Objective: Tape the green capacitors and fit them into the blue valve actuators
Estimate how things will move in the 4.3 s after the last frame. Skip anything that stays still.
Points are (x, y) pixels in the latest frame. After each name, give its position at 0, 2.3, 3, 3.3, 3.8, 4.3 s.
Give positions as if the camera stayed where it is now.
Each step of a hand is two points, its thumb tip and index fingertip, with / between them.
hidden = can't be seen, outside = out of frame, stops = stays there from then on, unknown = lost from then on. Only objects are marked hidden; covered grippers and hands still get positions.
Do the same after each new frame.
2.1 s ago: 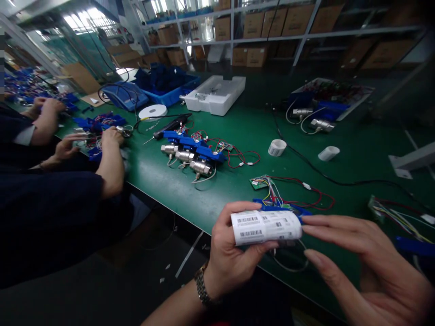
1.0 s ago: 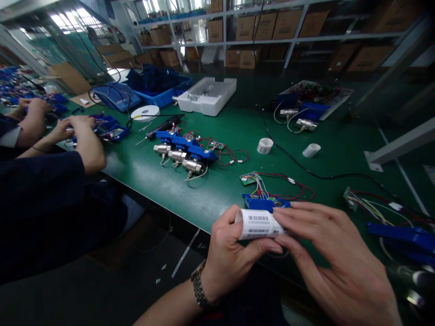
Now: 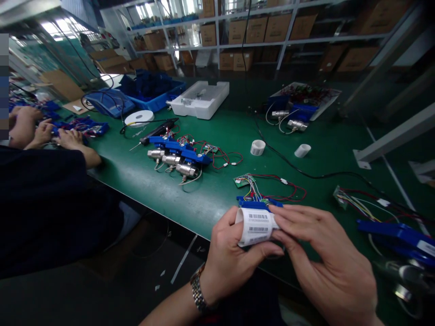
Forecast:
white barcode label roll: (258, 226) (282, 145) stops
small barcode sticker: hidden hidden (296, 243) (293, 237) (289, 232) (287, 213)
blue valve actuator with wires: (258, 205) (267, 222) (284, 225) stops
left hand: (288, 250)/(276, 237) (264, 251)/(264, 204) (287, 244)/(286, 240) (280, 236)/(280, 238) (279, 231)/(278, 234) (276, 209)/(275, 212)

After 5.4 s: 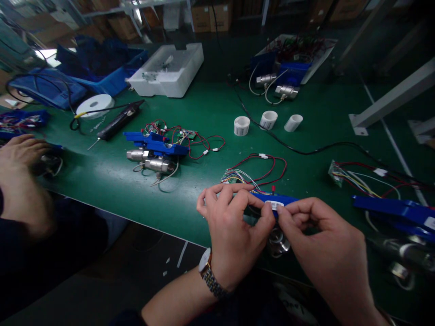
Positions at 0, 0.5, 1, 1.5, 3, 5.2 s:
small barcode sticker: (275, 206) (267, 205) (248, 213) hidden hidden hidden
blue valve actuator with wires: (275, 218) (274, 219) (253, 221) (246, 221) (197, 181) hidden
blue valve actuator with wires: (404, 232) (404, 232) (404, 232) (404, 232) (231, 188) hidden
left hand: (263, 205)/(262, 210) (258, 203)/(254, 194) (239, 208)/(226, 192) (223, 213)/(214, 197) (213, 198)/(187, 159) unknown
right hand: (283, 207)/(287, 218) (276, 203)/(301, 208) (273, 235)/(274, 205) outside (221, 220)/(256, 188) outside

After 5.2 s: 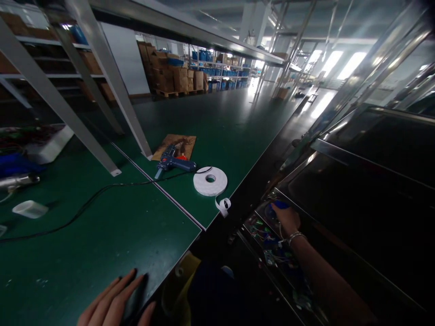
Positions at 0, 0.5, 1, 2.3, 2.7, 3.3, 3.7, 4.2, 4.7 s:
blue valve actuator with wires: (279, 209) (290, 246) (230, 276) outside outside outside outside (43, 322) (43, 322)
green capacitor with red lead: hidden hidden (230, 272) (43, 309) (38, 307) outside outside outside (17, 302)
right hand: (277, 203)/(282, 207) (290, 230)/(296, 230) (237, 274)/(225, 235) (28, 285)/outside (26, 290)/outside outside outside outside/(25, 300) (9, 316)/(57, 286)

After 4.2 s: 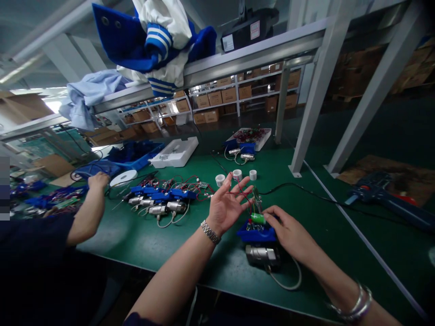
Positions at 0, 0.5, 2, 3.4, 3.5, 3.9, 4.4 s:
green capacitor with red lead: (258, 218) (255, 215) (286, 267) (318, 290) (321, 289) (331, 284) (346, 322)
large white foam tape roll: outside outside outside outside outside outside (429, 272)
left hand: (232, 180)/(236, 173) (242, 178)/(244, 178) (294, 268)/(274, 257) (338, 305)/(332, 302) (339, 301)/(335, 299) (375, 297)/(357, 289) outside
right hand: (263, 214)/(263, 219) (257, 220)/(265, 222) (283, 251)/(275, 240) outside outside outside (427, 307)/outside

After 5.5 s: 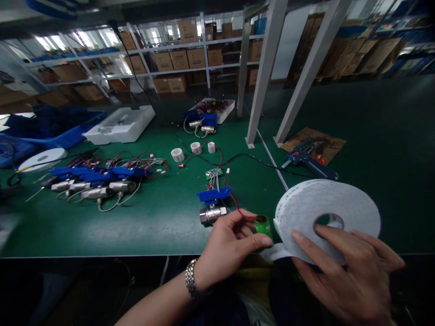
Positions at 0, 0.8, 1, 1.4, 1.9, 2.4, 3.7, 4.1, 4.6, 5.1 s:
blue valve actuator with wires: (214, 204) (214, 204) (214, 204) (214, 204) (214, 204) (216, 205) (221, 226) (225, 225) (228, 226) (222, 217)
green capacitor with red lead: (263, 228) (262, 221) (250, 210) (265, 232) (270, 228) (274, 207) (243, 224) (240, 224) (238, 224) (230, 214)
large white foam tape roll: (328, 220) (306, 229) (330, 229) (334, 209) (339, 211) stops
left hand: (281, 243)/(261, 222) (274, 224)/(257, 218) (255, 207)/(245, 206) (278, 238)/(264, 238) (246, 222)/(232, 202) (218, 185)/(210, 196) (230, 242)/(210, 202) (231, 246)/(211, 203) (230, 246)/(210, 203) (228, 238)/(208, 196)
right hand: (293, 246)/(298, 234) (283, 236)/(290, 226) (301, 230)/(310, 224) (316, 210)/(312, 203) (269, 214)/(275, 220) (269, 195)/(270, 195) (242, 205)/(247, 210) (240, 205)/(245, 209) (234, 212)/(242, 201) (222, 213)/(226, 207)

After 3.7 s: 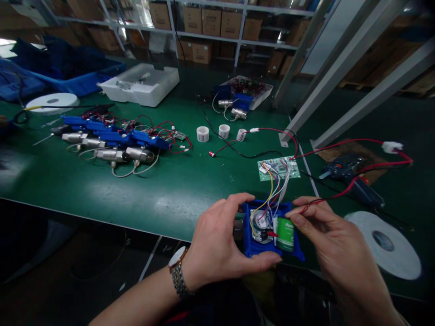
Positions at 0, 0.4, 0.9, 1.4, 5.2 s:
blue valve actuator with wires: (266, 232) (270, 231) (269, 232) (263, 220) hidden
green capacitor with red lead: (285, 234) (284, 233) (281, 232) (276, 220) hidden
left hand: (283, 257)/(254, 201) (280, 260)/(255, 201) (276, 259)/(256, 202) (273, 247)/(249, 192) unknown
right hand: (290, 213)/(289, 218) (290, 212)/(290, 218) (285, 221)/(282, 205) (274, 220)/(260, 207) unknown

